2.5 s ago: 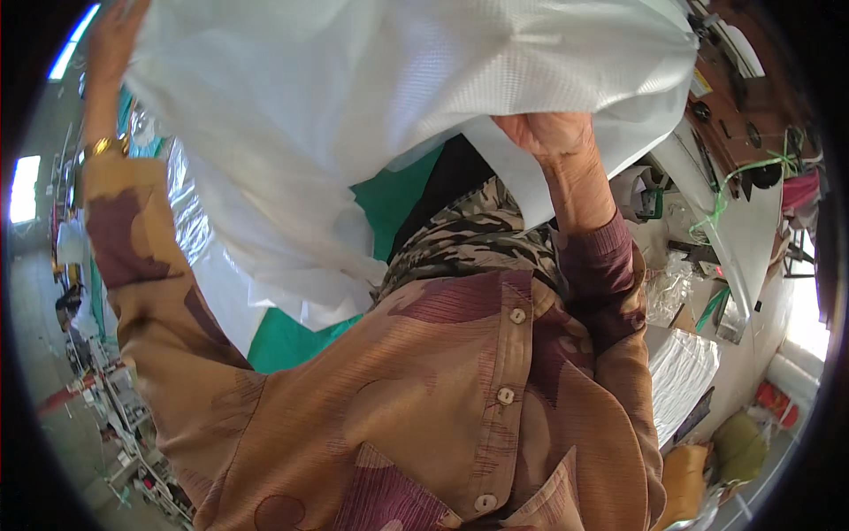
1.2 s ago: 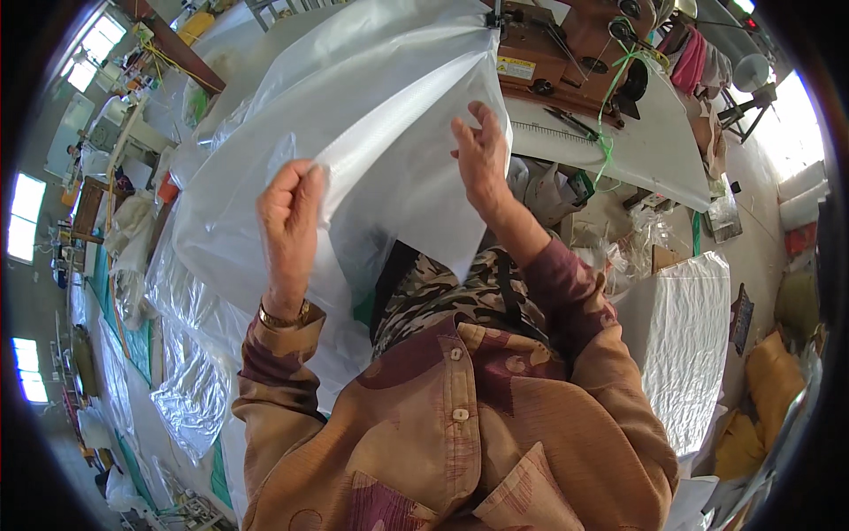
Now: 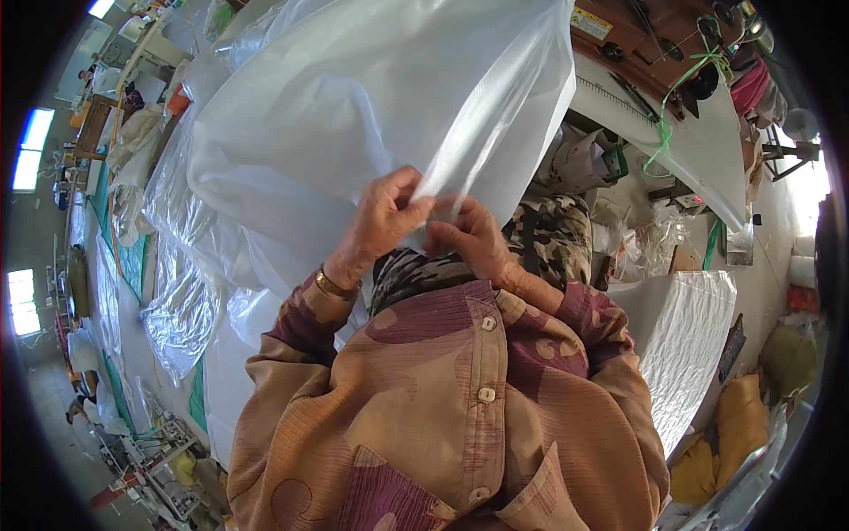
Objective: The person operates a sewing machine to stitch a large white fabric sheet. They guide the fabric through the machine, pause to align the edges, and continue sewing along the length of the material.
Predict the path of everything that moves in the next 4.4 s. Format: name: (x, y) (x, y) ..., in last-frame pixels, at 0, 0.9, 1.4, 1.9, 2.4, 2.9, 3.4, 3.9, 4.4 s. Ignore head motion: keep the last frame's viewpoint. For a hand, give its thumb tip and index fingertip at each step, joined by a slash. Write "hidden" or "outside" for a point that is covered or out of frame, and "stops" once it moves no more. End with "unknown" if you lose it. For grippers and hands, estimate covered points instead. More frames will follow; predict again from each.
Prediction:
large white woven fabric sheet: (378, 119) (368, 132) (367, 140) (361, 151) (362, 159) (361, 159) (370, 157) (368, 160) (337, 171)
left hand: (427, 197)/(425, 195) (350, 212)/(350, 195) (395, 207)/(374, 176) (363, 220)/(361, 217) (411, 241)/(411, 237) (405, 249)/(402, 246) (411, 246)/(407, 253) (387, 239)/(381, 247) (394, 259)/(393, 257)
right hand: (433, 222)/(430, 212) (431, 248)/(435, 247) (425, 251)/(425, 250) (413, 257)/(417, 253) (408, 270)/(414, 267) (406, 281)/(407, 263) (414, 286)/(409, 276) (502, 225)/(511, 212) (431, 260)/(425, 249)

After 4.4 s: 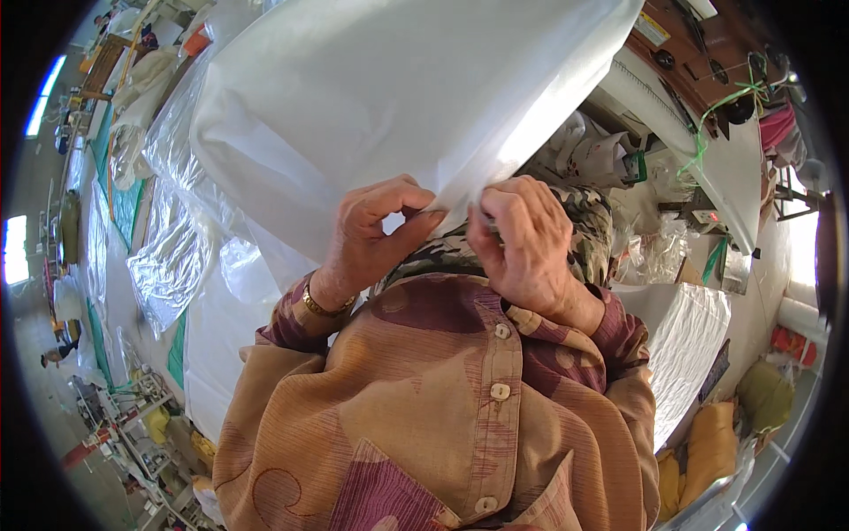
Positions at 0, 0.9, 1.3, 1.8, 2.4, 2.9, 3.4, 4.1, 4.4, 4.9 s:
large white woven fabric sheet: (391, 106) (376, 111) (421, 21) (423, 69) (416, 97) (411, 110) (408, 100) (430, 22) (441, 13) (452, 26)
left hand: (438, 213)/(438, 210) (449, 194)/(459, 200) (360, 89)/(362, 91) (462, 194)/(457, 190) (474, 197)/(471, 205) (480, 201)/(477, 163) (467, 191)/(467, 164) (456, 166)/(460, 160) (441, 154)/(443, 152) (476, 195)/(486, 188)
right hand: (479, 220)/(481, 205) (459, 232)/(455, 211) (501, 50)/(519, 37) (449, 160)/(444, 148) (508, 184)/(492, 176) (495, 186)/(490, 180) (478, 166)/(474, 159) (525, 115)/(546, 94) (558, 67)/(578, 59) (603, 6)/(634, 3)

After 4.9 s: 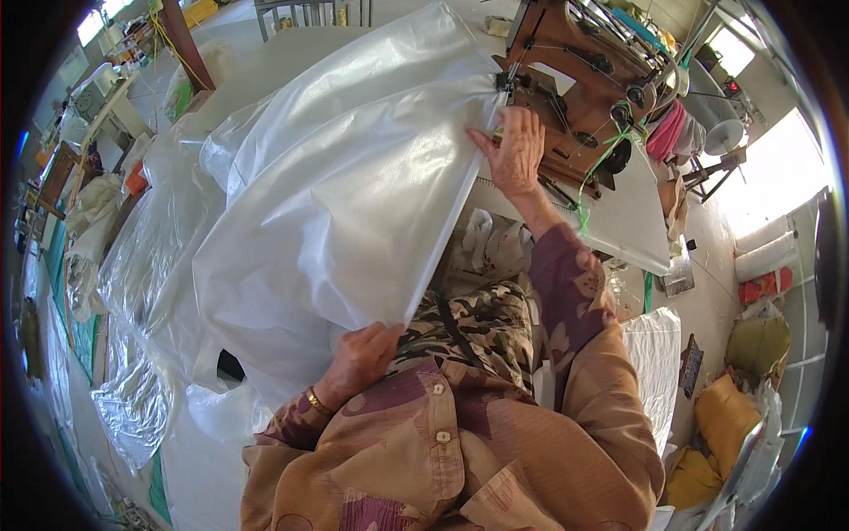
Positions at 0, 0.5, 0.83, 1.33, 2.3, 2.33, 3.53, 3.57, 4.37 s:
large white woven fabric sheet: (345, 199) (361, 175) (370, 167) (368, 145) (359, 158) (359, 158) (358, 139) (357, 139) (348, 128)
left hand: (392, 338)/(399, 331) (412, 323)/(422, 311) (434, 275)/(439, 268) (461, 192)/(468, 187) (473, 161)/(473, 156) (475, 164)/(474, 158) (480, 137)/(484, 127) (480, 138)/(484, 128) (477, 103)/(472, 106)
right hand: (470, 131)/(498, 116) (481, 127)/(476, 148) (487, 126)/(480, 145) (486, 127)/(479, 145) (508, 130)/(504, 105) (508, 130)/(504, 106) (502, 131)/(505, 108) (502, 131)/(505, 108) (511, 133)/(513, 113)

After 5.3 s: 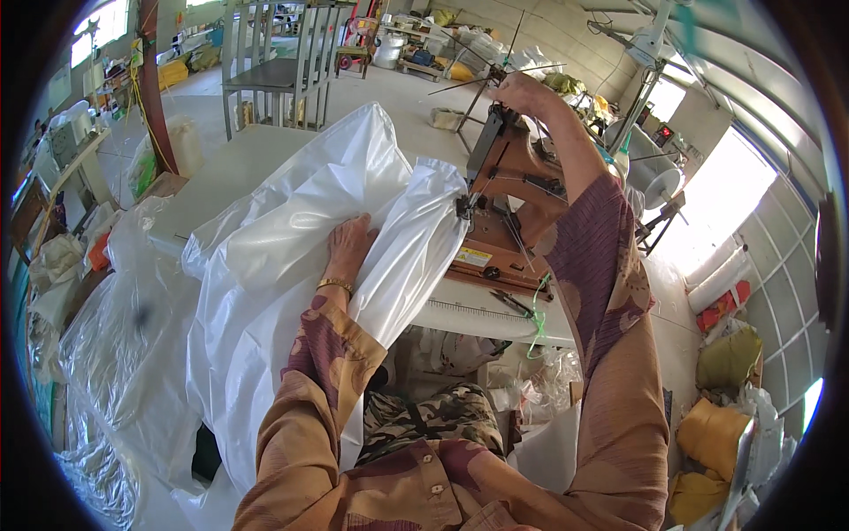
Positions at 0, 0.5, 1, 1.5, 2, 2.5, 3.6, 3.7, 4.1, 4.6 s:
large white woven fabric sheet: (305, 246) (308, 258) (311, 259) (289, 257) (244, 291) (177, 221) (209, 279) (210, 293) (302, 323) (305, 322)
left hand: (374, 231)/(366, 227) (367, 227)/(361, 223) (299, 226)/(295, 229) (400, 300)/(397, 280) (303, 430)/(284, 413) unknown
right hand: (488, 94)/(507, 102) (507, 81)/(520, 83) (502, 156)/(513, 141) (363, 360)/(361, 344) (302, 246)/(322, 203) (364, 307)/(366, 301) (414, 363)/(401, 368) (407, 367)/(394, 374) (388, 374)/(384, 385) (437, 358)/(446, 354)

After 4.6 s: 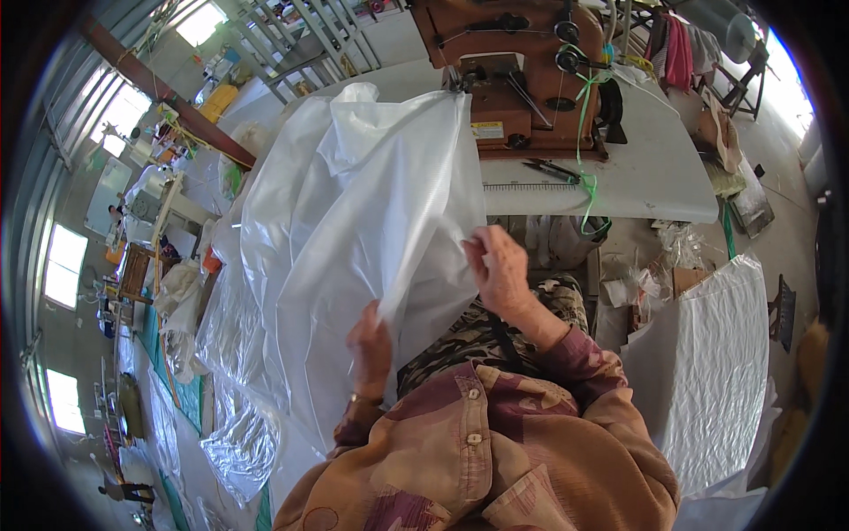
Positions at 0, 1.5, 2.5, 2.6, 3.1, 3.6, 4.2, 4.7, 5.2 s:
large white woven fabric sheet: (352, 239) (353, 234) (355, 234) (356, 231) (355, 239) (356, 238) (357, 239) (364, 224) (371, 218)
left hand: (385, 319)/(374, 301) (252, 245)/(256, 227) (392, 250)/(385, 253) (396, 249)/(388, 250) (415, 257)/(404, 260) (428, 261)/(412, 266) (435, 261)/(426, 264) (420, 255)/(417, 267) (377, 241)/(373, 240)
right hand: (467, 244)/(475, 238) (381, 285)/(377, 288) (466, 250)/(470, 244) (458, 245)/(466, 240) (451, 269)/(446, 277) (440, 271)/(455, 275) (421, 311)/(436, 310) (411, 325)/(416, 313) (473, 264)/(483, 261)

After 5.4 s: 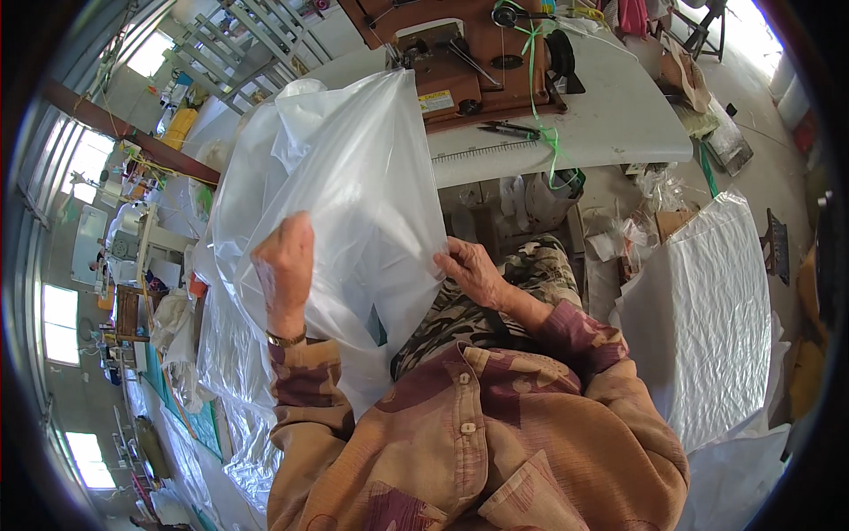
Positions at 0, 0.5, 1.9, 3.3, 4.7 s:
large white woven fabric sheet: (332, 212) (316, 209) (305, 205) (309, 200) (316, 233)
left hand: (308, 222)/(306, 223) (419, 248)/(405, 252) (403, 100)/(402, 79) (402, 102)/(400, 79) (406, 93)/(398, 78)
right hand: (435, 256)/(445, 260) (412, 286)/(423, 278) (472, 80)/(464, 63) (414, 100)/(414, 99) (432, 90)/(427, 82)

